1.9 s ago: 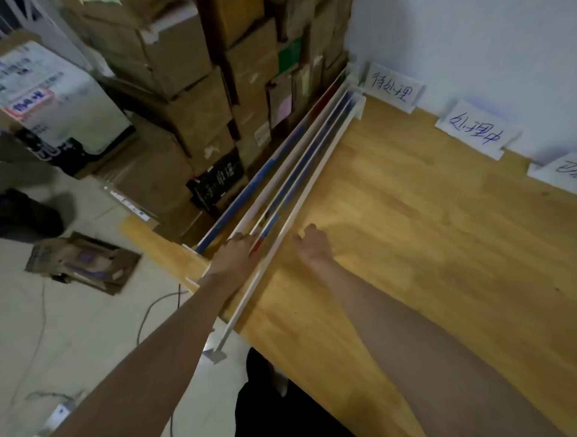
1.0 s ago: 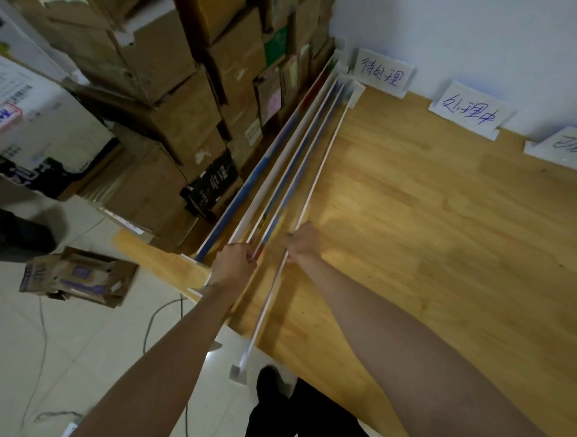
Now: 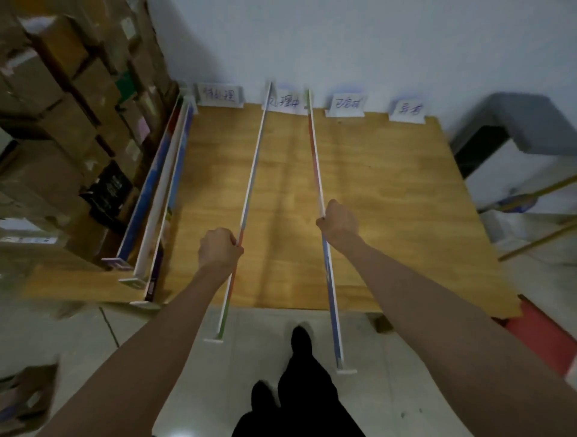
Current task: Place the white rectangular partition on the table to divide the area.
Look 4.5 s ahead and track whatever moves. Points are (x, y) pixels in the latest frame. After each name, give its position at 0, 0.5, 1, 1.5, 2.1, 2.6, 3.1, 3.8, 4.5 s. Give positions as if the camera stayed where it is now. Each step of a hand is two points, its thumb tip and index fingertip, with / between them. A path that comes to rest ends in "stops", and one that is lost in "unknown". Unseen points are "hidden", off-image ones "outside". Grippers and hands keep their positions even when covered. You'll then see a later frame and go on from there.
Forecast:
long white partition with colorful side: (323, 216) (426, 223) (483, 217) (484, 203) (475, 198) (473, 197) (474, 199) (471, 192) (471, 192)
long white partition with colorful side: (247, 203) (320, 203) (384, 197) (394, 193) (394, 193) (392, 190) (391, 190) (395, 184) (395, 184)
left hand: (240, 248)/(236, 247) (320, 243)/(316, 243) (396, 230)/(394, 231) (409, 220)/(406, 219) (408, 217)/(405, 216) (409, 219)/(402, 217) (408, 222)/(401, 218) (415, 205)/(398, 203) (340, 196)/(321, 182)
right hand: (324, 218)/(331, 214) (429, 223)/(434, 220) (484, 212)/(491, 211) (487, 201)/(490, 197) (481, 197)/(481, 196) (479, 196)/(480, 199) (477, 219)/(484, 219) (496, 201)/(500, 204) (426, 176)/(425, 160)

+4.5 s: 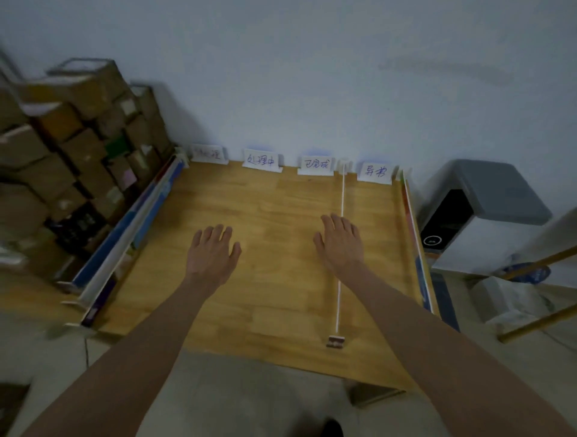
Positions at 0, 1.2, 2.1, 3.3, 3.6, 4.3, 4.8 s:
long white partition strip: (140, 234) (140, 234) (147, 228) (200, 251) (239, 257) (265, 243) (271, 236)
long white partition strip: (131, 230) (131, 230) (135, 220) (140, 237) (162, 239) (186, 225) (193, 224)
left hand: (237, 244)/(228, 231) (98, 248)/(97, 245) (107, 257)/(106, 256) (109, 279)/(107, 278) (134, 275)/(132, 275) (165, 258)/(166, 259) (174, 261)/(174, 258)
right hand: (319, 232)/(325, 218) (151, 227)/(160, 218) (127, 244)/(138, 244) (187, 259)/(199, 254) (226, 262)/(239, 257) (254, 248)/(265, 245) (265, 239)/(272, 237)

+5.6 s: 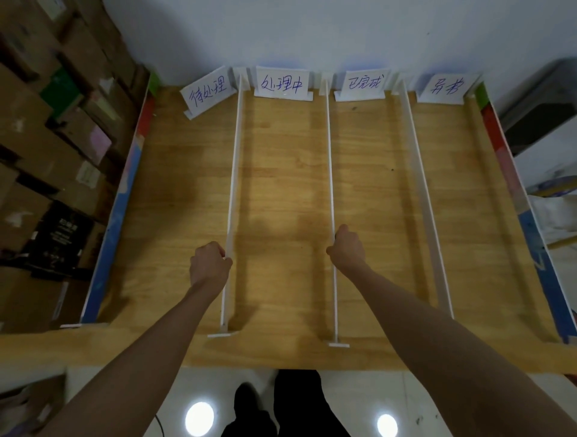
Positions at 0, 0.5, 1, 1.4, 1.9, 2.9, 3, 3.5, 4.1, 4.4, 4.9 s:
long white partition strip: (232, 203) (231, 199) (230, 202) (230, 202) (226, 203) (226, 206) (226, 206) (218, 216) (187, 209) (205, 212) (226, 201)
white paper sign reading 待处理: (208, 92) (208, 92) (208, 92) (208, 92) (208, 92) (208, 92) (208, 92) (204, 92) (193, 81) stops
left hand: (227, 258)/(223, 255) (228, 265)/(222, 253) (224, 256)/(215, 246) (180, 247)/(166, 242) (106, 261)/(94, 242) (97, 258)/(101, 236) (98, 258)/(100, 234) (104, 263)/(104, 241) (102, 258)/(104, 236) (103, 265)/(103, 236) (98, 262)/(101, 234)
right hand: (334, 248)/(340, 237) (330, 256)/(342, 244) (332, 247)/(347, 237) (302, 213)/(313, 201) (217, 237)/(237, 228) (221, 263)/(229, 250) (221, 263)/(228, 247) (214, 284)/(223, 263) (180, 269)/(191, 249) (195, 275)/(205, 252) (215, 259)/(225, 240)

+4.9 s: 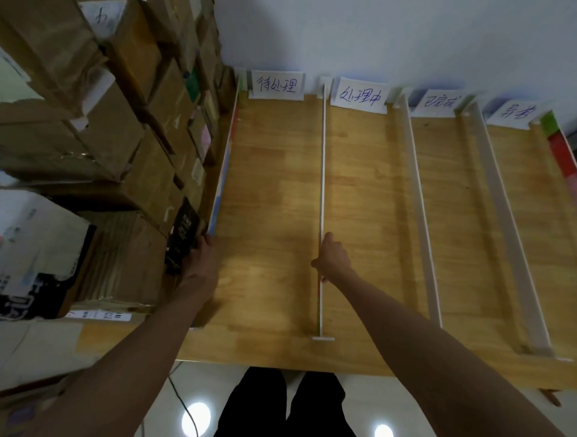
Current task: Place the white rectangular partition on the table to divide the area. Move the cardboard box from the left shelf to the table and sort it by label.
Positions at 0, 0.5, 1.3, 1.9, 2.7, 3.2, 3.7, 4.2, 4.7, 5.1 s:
long partition with blue and red side: (219, 196) (219, 193) (224, 141) stops
black and white cardboard box: (41, 252) (41, 252) (41, 252) (41, 252) outside (95, 339) (361, 310) (385, 230) (319, 141) (302, 113)
left hand: (202, 258)/(204, 231) (203, 261)/(205, 235) (266, 332)/(241, 309) outside outside outside (285, 321)/(264, 271) (281, 250)/(259, 228) (266, 149)/(253, 150) (269, 132)/(260, 130)
right hand: (316, 263)/(324, 246) (315, 259)/(324, 250) (374, 297)/(376, 268) (205, 382)/(234, 308) outside/(29, 211) (99, 417)/(145, 365) (406, 356)/(396, 331) (412, 240)/(404, 246) (331, 132)/(333, 150) (310, 101)/(316, 119)

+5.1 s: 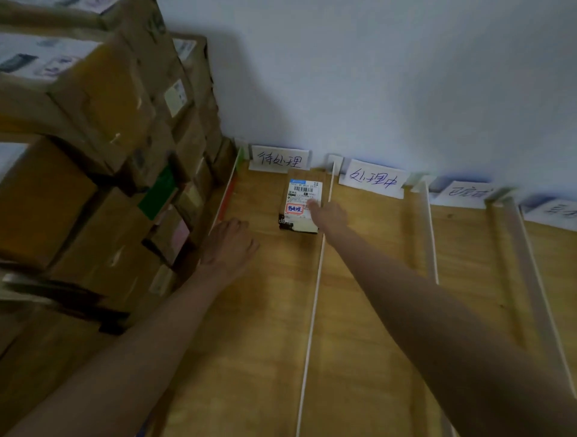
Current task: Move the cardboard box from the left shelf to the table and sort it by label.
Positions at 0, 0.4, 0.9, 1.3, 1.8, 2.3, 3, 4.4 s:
left hand: (255, 234)/(247, 226) (255, 224)/(247, 214) (260, 248)/(249, 241) (250, 391)/(239, 351) outside unknown
right hand: (310, 196)/(317, 212) (307, 194)/(314, 204) (340, 225)/(350, 217) (385, 373)/(399, 332) outside unknown

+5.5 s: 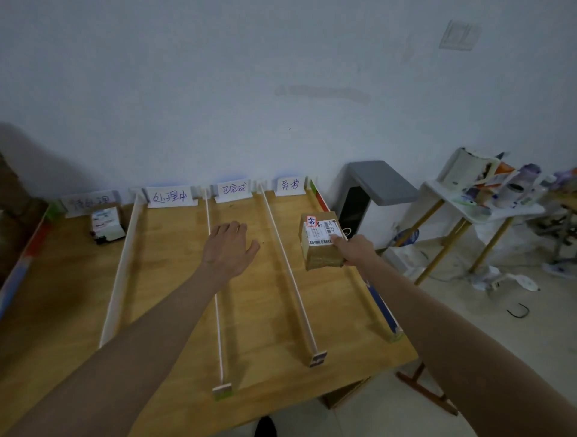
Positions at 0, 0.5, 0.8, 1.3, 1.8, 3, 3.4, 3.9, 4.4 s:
brown cardboard box with pale yellow label: (322, 240) (317, 216) (308, 205) (284, 203) (283, 206) (283, 206) (283, 206) hidden hidden
left hand: (255, 240)/(242, 228) (269, 218)/(257, 213) (270, 210)/(259, 205) (263, 213)/(253, 209) (258, 209)/(247, 206) outside outside outside outside
right hand: (331, 233)/(340, 241) (325, 209)/(330, 217) (314, 200)/(318, 209) (288, 198)/(292, 208) (292, 190)/(297, 191) (90, 253)/(99, 233) outside outside outside

